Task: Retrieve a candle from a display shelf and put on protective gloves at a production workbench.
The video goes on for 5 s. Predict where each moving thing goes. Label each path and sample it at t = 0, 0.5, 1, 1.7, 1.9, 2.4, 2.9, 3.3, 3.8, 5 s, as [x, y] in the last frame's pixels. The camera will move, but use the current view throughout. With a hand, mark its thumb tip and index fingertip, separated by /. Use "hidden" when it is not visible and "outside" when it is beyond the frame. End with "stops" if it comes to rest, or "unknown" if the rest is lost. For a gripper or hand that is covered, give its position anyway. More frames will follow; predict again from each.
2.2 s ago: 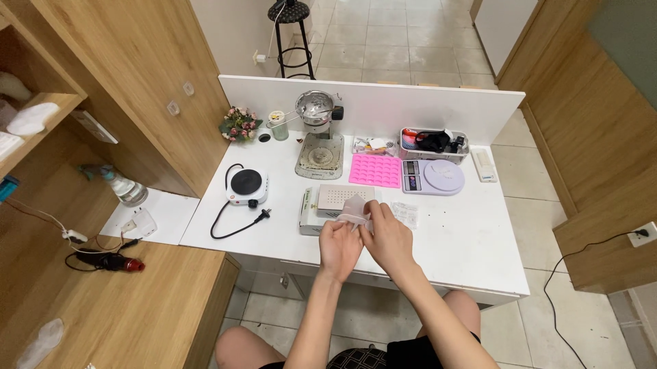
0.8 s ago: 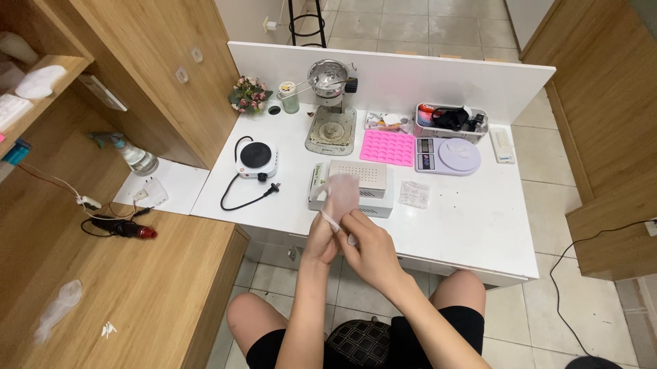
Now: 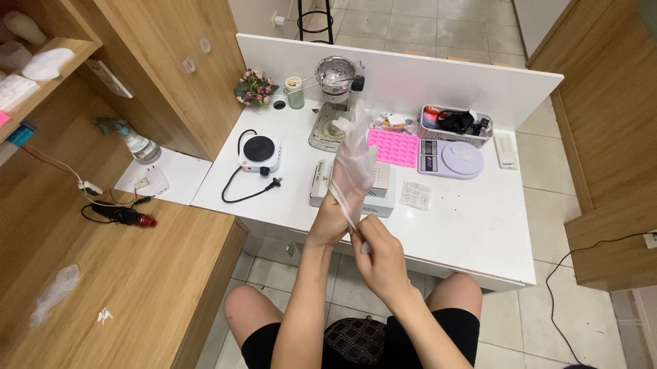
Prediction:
translucent disposable glove: [365, 247] [373, 233] [404, 240] [404, 226] [404, 228] [399, 225] [414, 223] [413, 226] [380, 249] [396, 252]
left hand: [366, 184]/[356, 151] [365, 120]/[380, 74] [381, 157]/[399, 124] [361, 197]/[372, 174] [371, 203]/[382, 179] [379, 207]/[378, 179] [374, 202]/[378, 162] [383, 217]/[384, 174] [311, 180]/[333, 155] [333, 217]/[360, 191]
right hand: [355, 234]/[356, 231] [365, 211]/[370, 210] [429, 172]/[418, 164] [412, 172]/[408, 178] [412, 172]/[403, 180] [408, 173]/[404, 168] [422, 174]/[420, 161] [419, 177]/[417, 163] [352, 251]/[368, 217] [392, 190]/[375, 193]

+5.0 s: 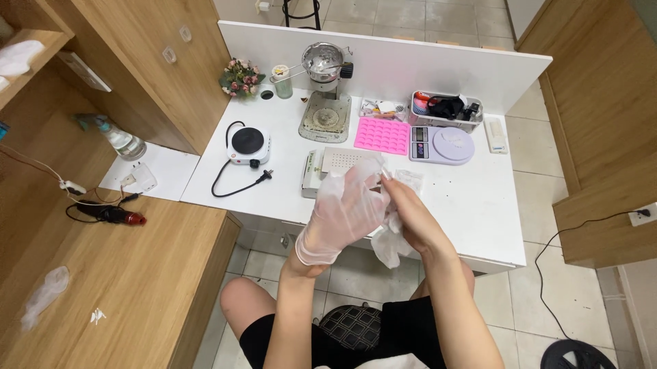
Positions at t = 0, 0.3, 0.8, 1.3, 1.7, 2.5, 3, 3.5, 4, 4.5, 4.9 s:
translucent disposable glove: [391, 240] [387, 253] [395, 217] [405, 188] [375, 207] [387, 232] [395, 230] [404, 227] [371, 226] [388, 228] [388, 233]
left hand: [327, 206]/[354, 179] [331, 207]/[359, 188] [369, 218]/[378, 186] [306, 169]/[330, 147] [329, 164]/[309, 150] [329, 150]/[326, 148] [339, 158]/[315, 150] [353, 156]/[317, 131] [350, 173]/[319, 146] [372, 138]/[335, 125] [367, 170]/[348, 151]
right hand: [386, 178]/[369, 181] [383, 197]/[372, 200] [393, 183]/[395, 179] [388, 185]/[405, 161] [356, 200]/[370, 182] [343, 206]/[350, 216] [344, 207]/[352, 216] [357, 195]/[358, 174] [359, 188]/[361, 185] [355, 192]/[369, 183] [371, 186]/[383, 178]

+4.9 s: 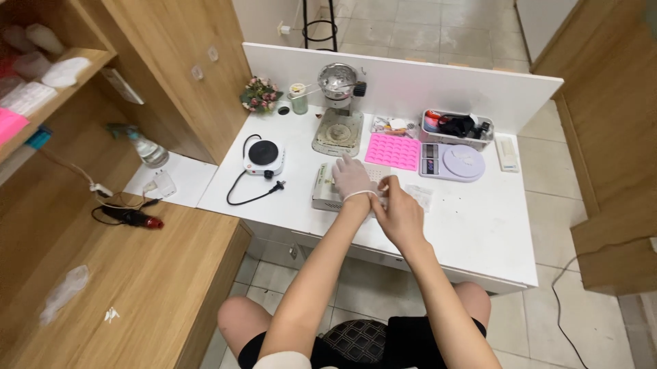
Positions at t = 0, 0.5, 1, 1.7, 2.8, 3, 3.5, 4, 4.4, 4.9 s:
translucent disposable glove: [385, 242] [384, 248] [366, 251] [358, 252] [371, 252] [369, 251] [371, 252] [365, 246] [363, 249] [358, 248]
left hand: [369, 182]/[351, 162] [373, 174]/[349, 163] [280, 221]/[263, 208] [250, 300]/[225, 289] [261, 293]/[233, 278] [262, 292]/[236, 276] [262, 220]/[236, 194] [261, 289]/[237, 281] [288, 244]/[267, 239] [316, 158]/[323, 139]
right hand: [371, 197]/[383, 189] [341, 240]/[332, 227] [349, 242]/[346, 227] [342, 245]/[340, 234] [357, 245]/[355, 233] [357, 245]/[355, 234] [357, 247]/[355, 238] [357, 245]/[356, 235] [361, 246]/[359, 233] [340, 252]/[354, 221]

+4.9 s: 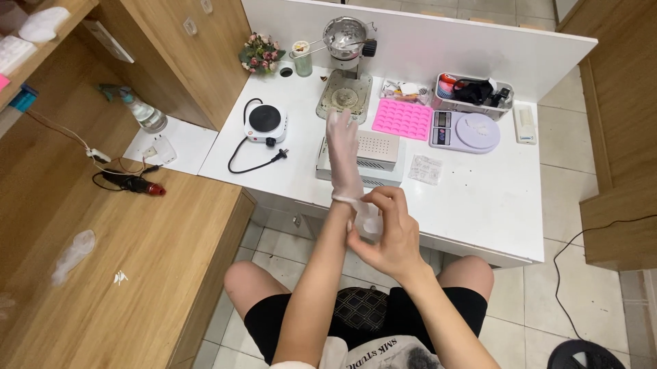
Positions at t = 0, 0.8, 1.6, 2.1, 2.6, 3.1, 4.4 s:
translucent disposable glove: [371, 223] hidden hidden [386, 216] [403, 218] [438, 268] [396, 269]
left hand: [329, 126]/[337, 106] [384, 149]/[356, 143] [341, 103]/[378, 88] [350, 122]/[379, 110] [358, 124]/[389, 111] [359, 144]/[389, 130] [390, 149]/[395, 140]
right hand: [351, 227]/[368, 195] [369, 193]/[376, 190] [390, 185]/[392, 188] [392, 194]/[398, 187] [386, 212]/[407, 188] [404, 223]/[412, 214] [403, 223]/[411, 229]

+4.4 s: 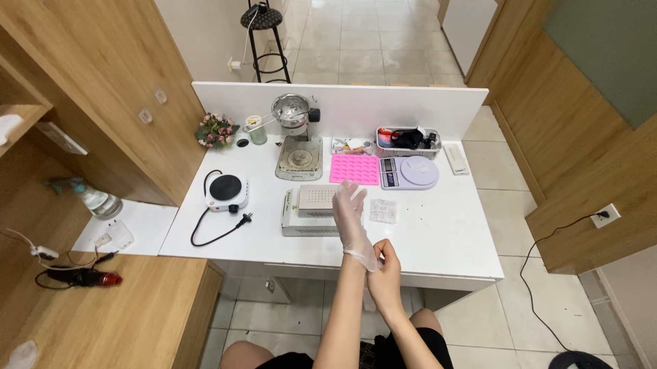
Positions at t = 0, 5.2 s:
translucent disposable glove: [370, 300] [400, 220]
left hand: [342, 190]/[347, 182] [89, 97]/[161, 82]
right hand: [368, 254]/[375, 259] [406, 205]/[447, 142]

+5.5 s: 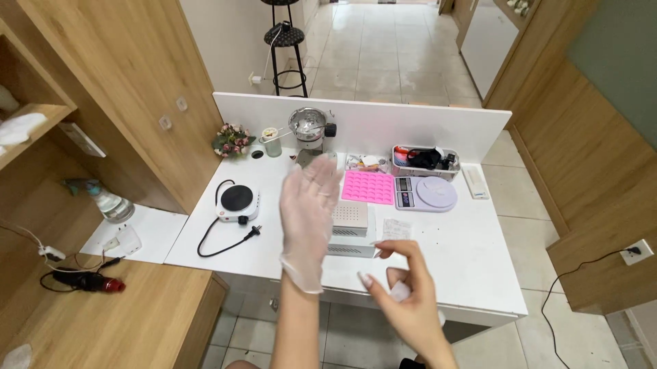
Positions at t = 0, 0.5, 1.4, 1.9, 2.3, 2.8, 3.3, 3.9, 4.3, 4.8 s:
translucent disposable glove: [401, 292] [471, 286] [461, 311] [461, 306] [458, 310] [440, 291] [377, 278] [396, 265] [361, 299] [382, 301]
left hand: [293, 167]/[323, 157] [228, 248]/[245, 239] [296, 347]/[285, 317] [295, 359]/[283, 346] [324, 282]/[308, 250] [325, 234]/[332, 220] [314, 166]/[322, 152] [361, 163]/[321, 135] [361, 208]/[341, 191] [353, 216]/[335, 198]
right hand: [366, 275]/[380, 242] [459, 268]/[470, 267] [442, 258]/[448, 259] [441, 259]/[448, 260] [438, 261]/[445, 263] [414, 257]/[417, 247] [359, 277]/[369, 235] [378, 242]/[385, 223] [371, 255]/[376, 238] [361, 259]/[368, 256]

